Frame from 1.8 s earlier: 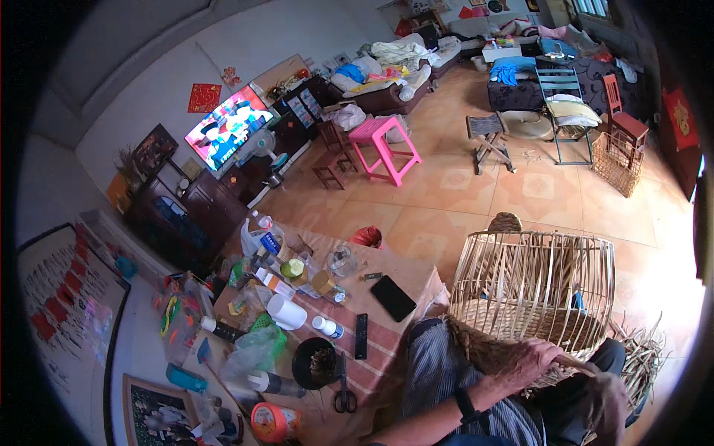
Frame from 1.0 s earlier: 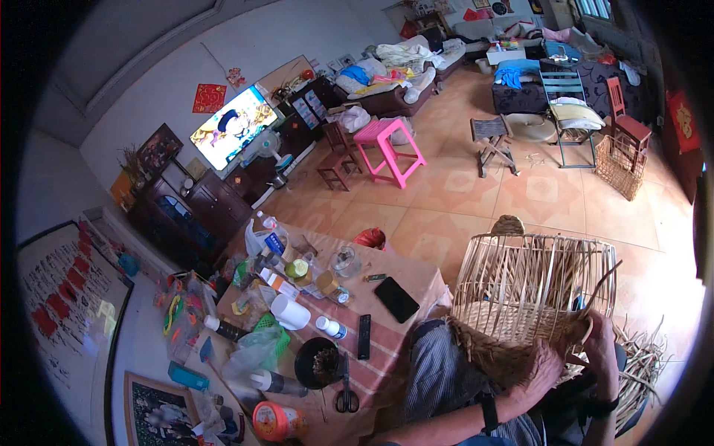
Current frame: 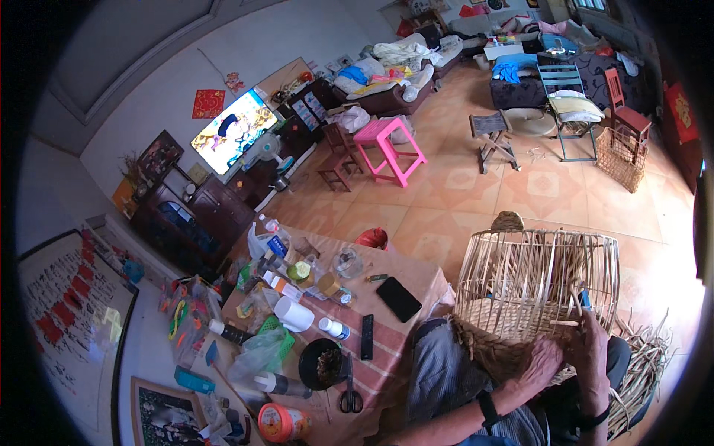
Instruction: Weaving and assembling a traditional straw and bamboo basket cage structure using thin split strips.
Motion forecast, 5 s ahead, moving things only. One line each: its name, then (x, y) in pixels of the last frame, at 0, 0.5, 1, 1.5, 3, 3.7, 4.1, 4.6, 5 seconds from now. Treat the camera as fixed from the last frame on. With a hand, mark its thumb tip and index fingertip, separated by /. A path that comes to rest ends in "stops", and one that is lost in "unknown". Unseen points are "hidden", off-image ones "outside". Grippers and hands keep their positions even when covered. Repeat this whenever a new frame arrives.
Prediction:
left hand: (553, 358)/(552, 355) (556, 365)/(566, 342) (570, 345)/(562, 343) (571, 350)/(565, 343) (518, 338)/(526, 332) (523, 371)/(540, 348) (532, 358)/(547, 339) (536, 351)/(540, 342) (542, 366)/(552, 337)
right hand: (577, 330)/(580, 313) (584, 358)/(589, 352) (604, 323)/(607, 317) (615, 326)/(610, 336) (595, 366)/(588, 360) (544, 391)/(538, 392) (561, 378)/(552, 386) (548, 356)/(558, 345) (578, 324)/(578, 322)

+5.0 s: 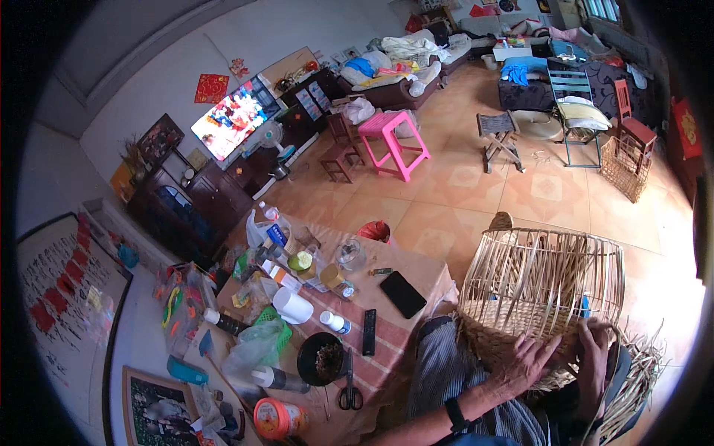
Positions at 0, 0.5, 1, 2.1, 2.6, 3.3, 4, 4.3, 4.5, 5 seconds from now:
woven straw basket: (541, 300) (540, 302) (540, 302) (542, 300) (552, 301) (557, 299) (565, 294) (555, 299) (548, 298) (543, 301)
left hand: (546, 368)/(557, 339) (543, 358)/(549, 343) (541, 364)/(551, 345) (545, 348)/(546, 344) (536, 352)/(545, 343) (535, 356)/(553, 343) (545, 360)/(556, 346) (553, 358)/(552, 352) (544, 345)/(548, 344) (547, 357)/(551, 343)
right hand: (583, 328)/(583, 326) (560, 332)/(566, 334) (559, 342)/(563, 332) (573, 367)/(572, 363) (578, 362)/(572, 366) (626, 380)/(621, 369) (573, 375)/(558, 367) (584, 357)/(580, 347) (573, 338)/(572, 338) (571, 332)/(570, 329)

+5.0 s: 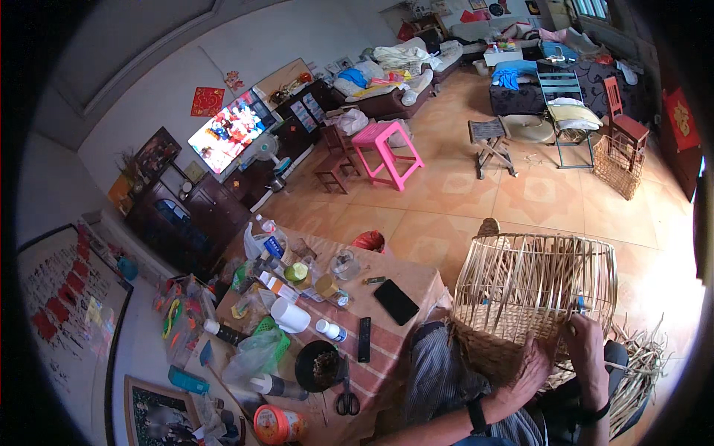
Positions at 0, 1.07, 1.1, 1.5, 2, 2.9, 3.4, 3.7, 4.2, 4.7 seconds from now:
woven straw basket: (534, 303) (533, 302) (533, 302) (535, 301) (535, 302) (538, 305) (558, 301) (561, 299) stops
left hand: (541, 359)/(544, 345) (554, 359)/(552, 346) (554, 355)/(552, 345) (557, 347)/(548, 346) (553, 351)/(546, 347) (546, 353)/(552, 342) (531, 345)/(537, 337) (528, 343)/(531, 335) (526, 343)/(528, 336) (524, 342)/(525, 334)
right hand: (563, 332)/(562, 330) (578, 358)/(582, 350) (578, 357)/(582, 349) (585, 331)/(590, 328) (602, 320)/(597, 340) (605, 413)/(603, 418) (573, 420)/(574, 428) (574, 420)/(571, 425) (609, 409)/(613, 402) (601, 426)/(606, 422)

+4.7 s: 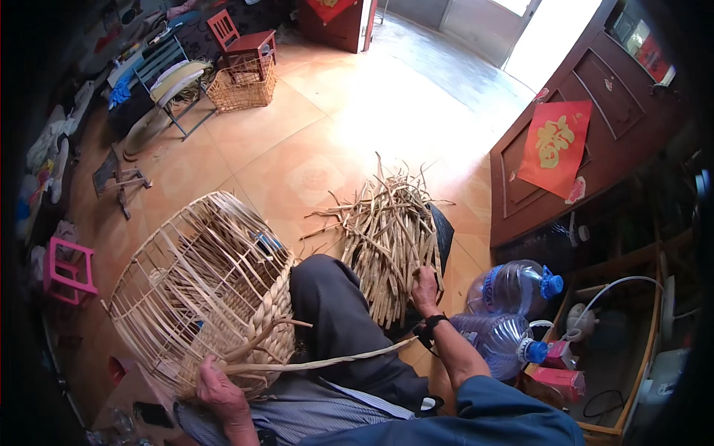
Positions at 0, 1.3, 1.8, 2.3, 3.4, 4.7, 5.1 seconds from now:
woven straw basket: (201, 293) (187, 325) (177, 338) (185, 331) (186, 330) (185, 331) (186, 323)
dried straw strip: (422, 265) (404, 258) (361, 275) (258, 312) (247, 326) (268, 338) (271, 340)
left hand: (213, 367)/(211, 357) (237, 355)/(235, 352) (229, 358)/(214, 349) (234, 351)/(230, 346) (238, 351)/(234, 345) (234, 349)/(233, 336) (234, 356)/(231, 340)
right hand: (417, 278)/(417, 273) (400, 267)/(397, 254) unknown

